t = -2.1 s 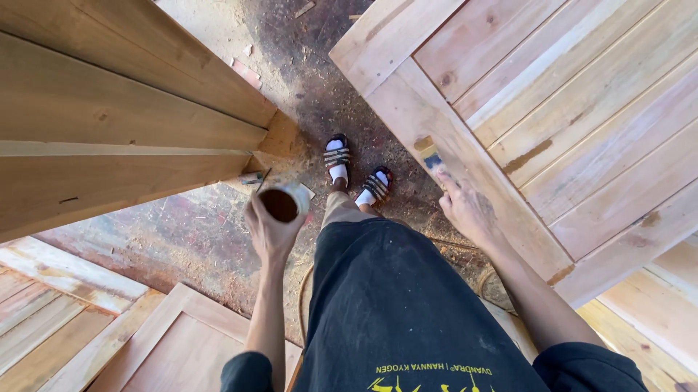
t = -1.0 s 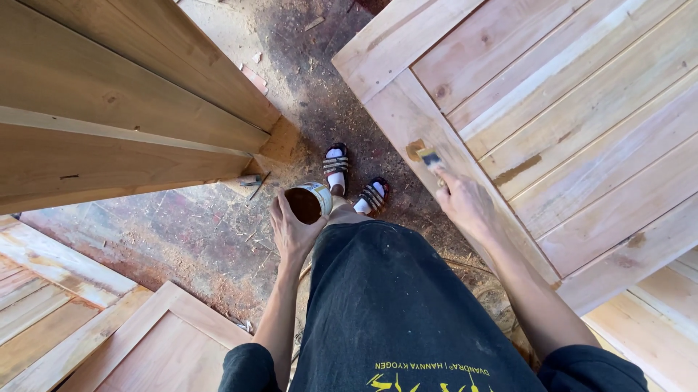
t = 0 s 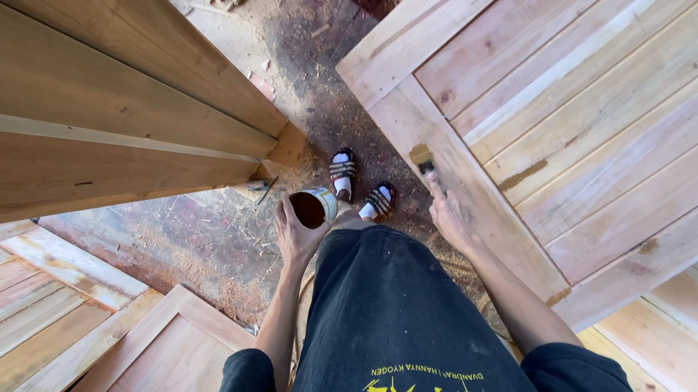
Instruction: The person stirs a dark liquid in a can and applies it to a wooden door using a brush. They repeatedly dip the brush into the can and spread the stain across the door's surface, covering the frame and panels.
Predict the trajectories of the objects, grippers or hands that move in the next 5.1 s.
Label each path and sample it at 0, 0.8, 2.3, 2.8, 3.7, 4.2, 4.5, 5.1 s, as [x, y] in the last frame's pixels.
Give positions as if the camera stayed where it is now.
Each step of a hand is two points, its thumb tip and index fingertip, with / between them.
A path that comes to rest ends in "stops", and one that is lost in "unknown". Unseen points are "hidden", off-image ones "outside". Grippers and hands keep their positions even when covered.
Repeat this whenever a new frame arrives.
open can of brown stain: [311, 208] [307, 210] [294, 200] [293, 199] [302, 127] [313, 6] [320, 0] outside
small flat brush-like applicator: [429, 174] [424, 178] [457, 113] [462, 120] [491, 56] [483, 64] [479, 57] [428, 114]
left hand: [333, 224]/[285, 192] [330, 226]/[280, 193] [316, 214]/[268, 184] [315, 215]/[266, 185] [320, 153]/[276, 108] [331, 37]/outside [337, 30]/outside outside
right hand: [434, 204]/[427, 176] [429, 208]/[424, 183] [467, 140]/[458, 115] [470, 147]/[463, 127] [490, 88]/[490, 60] [474, 87]/[477, 73] [464, 66]/[464, 70] [437, 108]/[456, 107]

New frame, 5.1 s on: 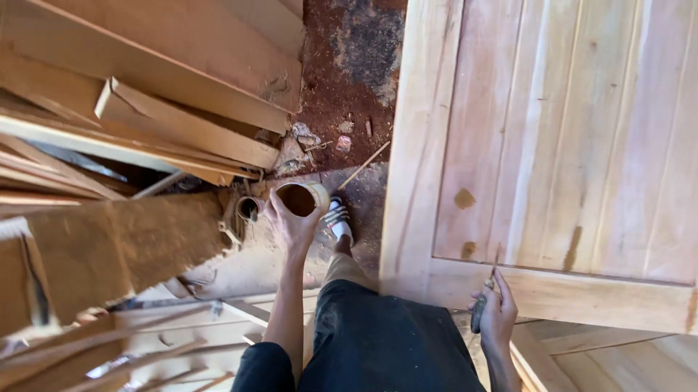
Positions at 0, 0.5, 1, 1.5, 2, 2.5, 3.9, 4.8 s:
open can of brown stain: [300, 199] [308, 162] [301, 140] [292, 3] outside outside outside outside
small flat brush-like applicator: [484, 296] [427, 279] [418, 243] [395, 141] [423, 33] outside [434, 3] outside
left hand: [323, 210]/[272, 190] [321, 183]/[289, 136] [300, 169]/[309, 116] [292, 34]/outside outside outside outside outside
right hand: [488, 291]/[495, 270] [433, 279]/[447, 261] [426, 240]/[447, 235] [397, 138]/[417, 136] [423, 30]/[441, 38] outside outside/[434, 9] outside

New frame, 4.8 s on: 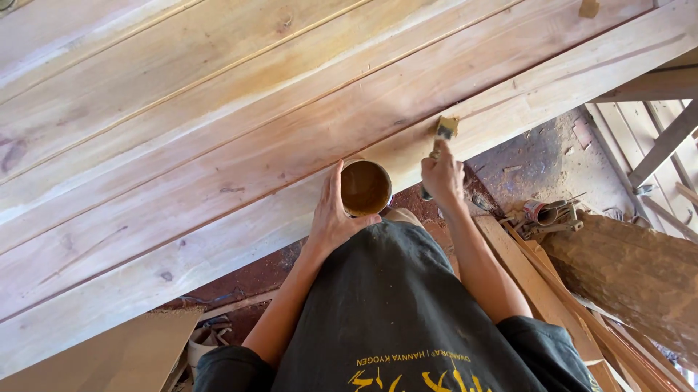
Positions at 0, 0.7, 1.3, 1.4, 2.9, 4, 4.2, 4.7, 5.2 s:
small flat brush-like applicator: [440, 145] [431, 153] [451, 157] [441, 148] [447, 156] [464, 155] [450, 147] [439, 170] [430, 155]
left hand: [382, 220]/[341, 160] [380, 221]/[343, 161] [380, 220]/[343, 160] [380, 218]/[341, 161] [386, 184]/[337, 163] [386, 184]/[337, 163] [385, 187]/[337, 164] [384, 189]/[340, 163] [381, 195]/[340, 162]
right hand: [431, 158]/[434, 143] [423, 171]/[427, 154] [448, 172]/[448, 152] [442, 168]/[442, 146] [455, 177]/[447, 155] [471, 179]/[460, 153] [454, 172]/[448, 144] [439, 191]/[435, 165] [421, 171]/[427, 150]

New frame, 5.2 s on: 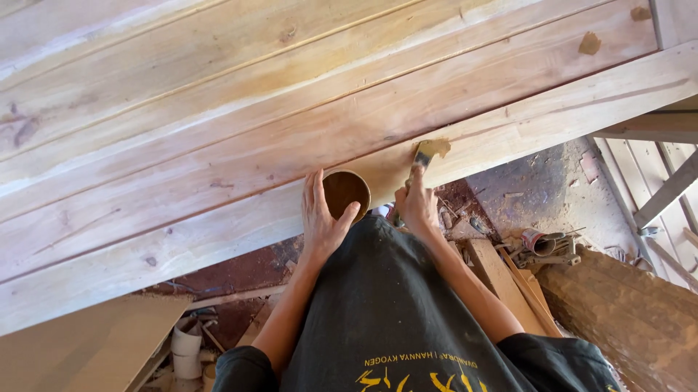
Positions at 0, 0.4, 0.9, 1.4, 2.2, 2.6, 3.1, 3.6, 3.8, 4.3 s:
small flat brush-like applicator: [417, 172] [423, 193] [448, 184] [481, 192] [457, 184] [458, 162] [429, 147] [349, 204] stops
left hand: [358, 206]/[322, 170] [359, 207]/[328, 167] [328, 257]/[329, 256] [304, 229]/[312, 211] [252, 248]/[266, 242] [305, 240]/[325, 226] [360, 232]/[312, 222] [368, 220]/[313, 190] [367, 222]/[319, 188] [362, 224]/[317, 183]
right hand: [405, 187]/[414, 167] [418, 213]/[422, 188] [441, 206]/[445, 182] [478, 208]/[479, 183] [454, 197]/[454, 170] [454, 176]/[453, 147] [448, 169]/[431, 140] [365, 207]/[365, 206] [362, 203]/[365, 203] [358, 198]/[361, 201]

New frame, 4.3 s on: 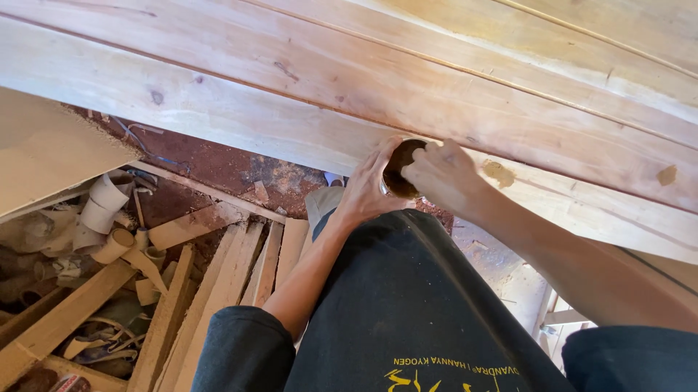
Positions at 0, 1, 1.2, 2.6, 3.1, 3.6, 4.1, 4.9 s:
open can of brown stain: [405, 168] [410, 167] [410, 168] [428, 177] [422, 169] [420, 164] [426, 174] [414, 177]
small flat brush-like applicator: [410, 174] [425, 159] [428, 161] [461, 222] [451, 219] [447, 216] [479, 201] [522, 142]
left hand: [416, 202]/[401, 135] [421, 209]/[419, 144] [423, 210]/[426, 145] [423, 209]/[429, 144] [419, 198]/[425, 137] [417, 193]/[418, 130] [434, 207]/[426, 151] [432, 207]/[387, 166]
right hand: [429, 177]/[425, 180] [435, 176]/[442, 185] [433, 185]/[439, 188] [472, 224]/[458, 209] [462, 222]/[454, 206] [459, 222]/[449, 203] [485, 196]/[470, 187] [546, 158]/[532, 135]

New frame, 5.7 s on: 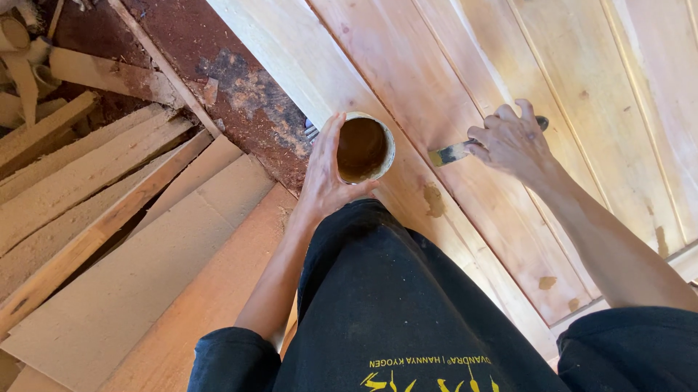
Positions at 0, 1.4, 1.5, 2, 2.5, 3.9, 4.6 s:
small flat brush-like applicator: [467, 148] [469, 155] [468, 158] [468, 161] [468, 168] [475, 179] [498, 169]
right hand: [472, 150]/[477, 140] [474, 155]/[483, 147] [470, 158]/[480, 151] [475, 161]/[482, 153] [477, 166]/[482, 157] [485, 178]/[498, 159] [503, 170]/[523, 152]

